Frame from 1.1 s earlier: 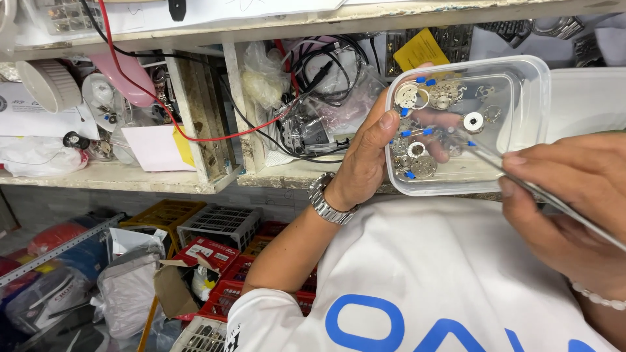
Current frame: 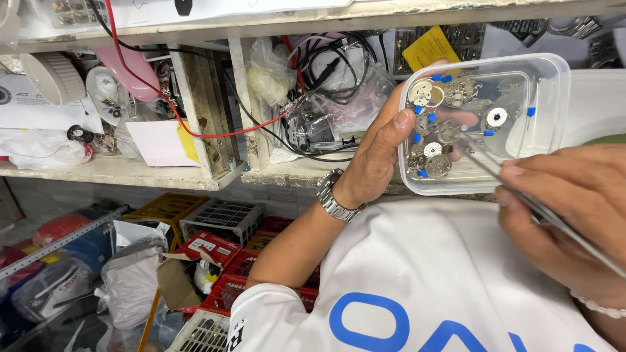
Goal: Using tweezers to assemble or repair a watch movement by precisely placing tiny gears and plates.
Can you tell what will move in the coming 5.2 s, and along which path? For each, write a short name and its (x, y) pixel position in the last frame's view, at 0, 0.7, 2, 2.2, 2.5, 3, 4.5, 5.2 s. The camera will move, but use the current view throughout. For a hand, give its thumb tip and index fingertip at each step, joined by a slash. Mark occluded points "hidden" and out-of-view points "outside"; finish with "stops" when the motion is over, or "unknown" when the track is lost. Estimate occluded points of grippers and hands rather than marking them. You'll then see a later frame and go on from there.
clear plastic tub of watch parts: (483, 124) (487, 126) (482, 123) (481, 121) (483, 123) (485, 124) (353, 107) (352, 83)
metal tweezers: (543, 210) (547, 196) (532, 220) (550, 207) (533, 218) (536, 215) hidden hidden
white plastic lid: (592, 106) (592, 106) (592, 106) (592, 106) (592, 106) (592, 106) (592, 106) (548, 127)
round metal watch movement plate: (437, 166) (441, 169) (452, 157) (472, 144) (474, 145) (475, 146) (362, 124) (366, 102)
left hand: (411, 114)/(442, 74) (410, 110)/(444, 81) (405, 110)/(427, 75) (404, 109)/(424, 76) (406, 110)/(424, 79) (406, 111)/(423, 78) (305, 112)/(311, 80) (305, 76)/(301, 42)
right hand: (503, 188)/(511, 174) (511, 179)/(521, 163) (500, 213)/(499, 193) (528, 206)/(527, 186) (506, 215)/(505, 192) (496, 207)/(497, 184) unknown

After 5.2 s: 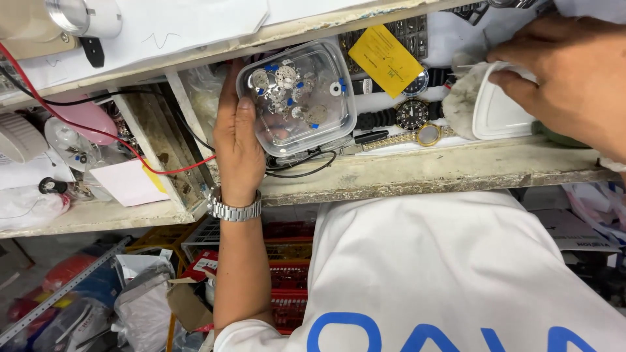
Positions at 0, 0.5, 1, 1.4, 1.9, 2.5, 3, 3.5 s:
clear plastic tub of watch parts: (297, 98) (305, 93) (310, 99) (312, 99) (308, 85) (305, 81) stops
metal tweezers: hidden hidden hidden (457, 74) (452, 45) (549, 16) (440, 90) (474, 80)
white plastic lid: (509, 106) (587, 63) (574, 68) (625, 53) stops
yellow paper tag: (385, 61) (385, 61) (385, 61) (385, 61) (405, 54) (487, 26) stops
black-strap watch with red and blue bezel: (415, 81) (415, 81) (415, 81) (415, 81) (415, 81) (415, 81) (415, 81) (440, 86)
dirty gray cloth: (463, 100) (532, 43) (528, 39) (560, 12) stops
round metal watch movement plate: (316, 114) (337, 117) (332, 129) (335, 127) (339, 107) (339, 99) (337, 91) (336, 85)
left hand: (245, 101)/(236, 65) (258, 87)/(254, 58) (261, 86)/(256, 60) (262, 82)/(255, 59) (251, 82)/(245, 61) (246, 81)/(239, 70) (244, 68)/(238, 79) (237, 72)/(239, 84)
right hand: (494, 70)/(494, 52) (599, 13)/(602, 29) (603, 26)/outside (448, 78)/(459, 55) (434, 70)/(437, 55) (513, 19)/(517, 15) (453, 93)/(451, 74) (485, 100)/(476, 70)

